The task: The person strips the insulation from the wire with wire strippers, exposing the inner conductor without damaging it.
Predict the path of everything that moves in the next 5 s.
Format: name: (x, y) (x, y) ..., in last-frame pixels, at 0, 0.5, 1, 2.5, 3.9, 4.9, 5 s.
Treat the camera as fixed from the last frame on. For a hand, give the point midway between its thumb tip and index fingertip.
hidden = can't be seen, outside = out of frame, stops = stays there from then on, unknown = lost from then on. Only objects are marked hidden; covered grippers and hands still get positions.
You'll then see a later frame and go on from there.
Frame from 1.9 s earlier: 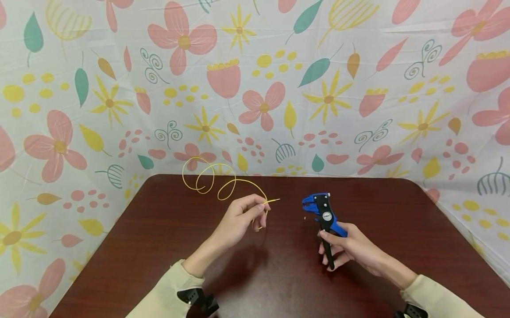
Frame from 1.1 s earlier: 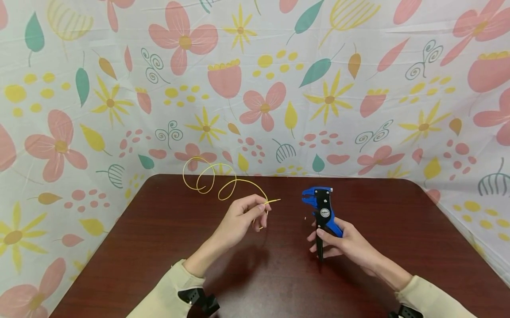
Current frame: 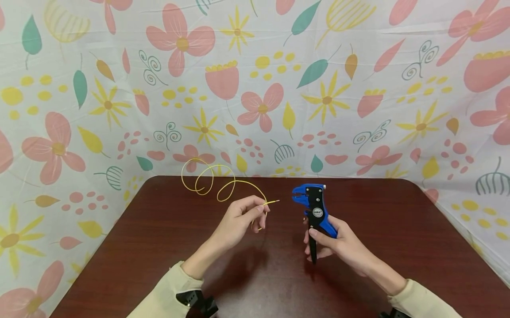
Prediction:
blue and black wire stripper: (317, 214) (315, 216) (311, 217) (303, 221) stops
right hand: (315, 226) (312, 227) (310, 230) (302, 240) stops

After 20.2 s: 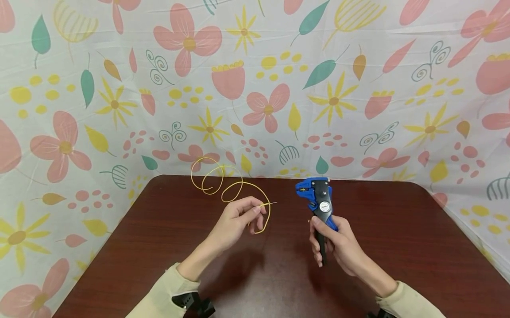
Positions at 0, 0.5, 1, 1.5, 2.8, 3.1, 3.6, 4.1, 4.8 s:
blue and black wire stripper: (324, 208) (322, 212) (327, 216) (332, 220) (332, 224) (332, 223) (331, 222) (329, 220) (322, 218)
right hand: (320, 227) (322, 230) (329, 234) (335, 236) (333, 240) (334, 239) (332, 238) (329, 234) (321, 232)

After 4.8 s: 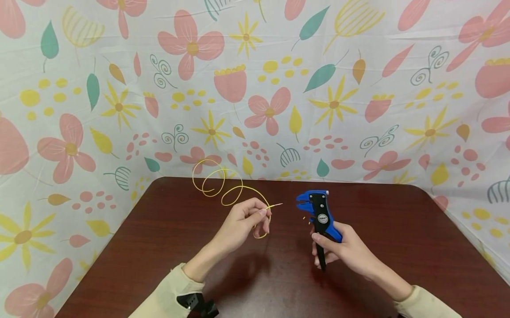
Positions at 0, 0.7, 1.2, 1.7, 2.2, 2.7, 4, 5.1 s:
blue and black wire stripper: (322, 220) (315, 220) (310, 221) (307, 223) (304, 225) stops
right hand: (321, 234) (314, 235) (310, 237) (306, 241) (302, 244) stops

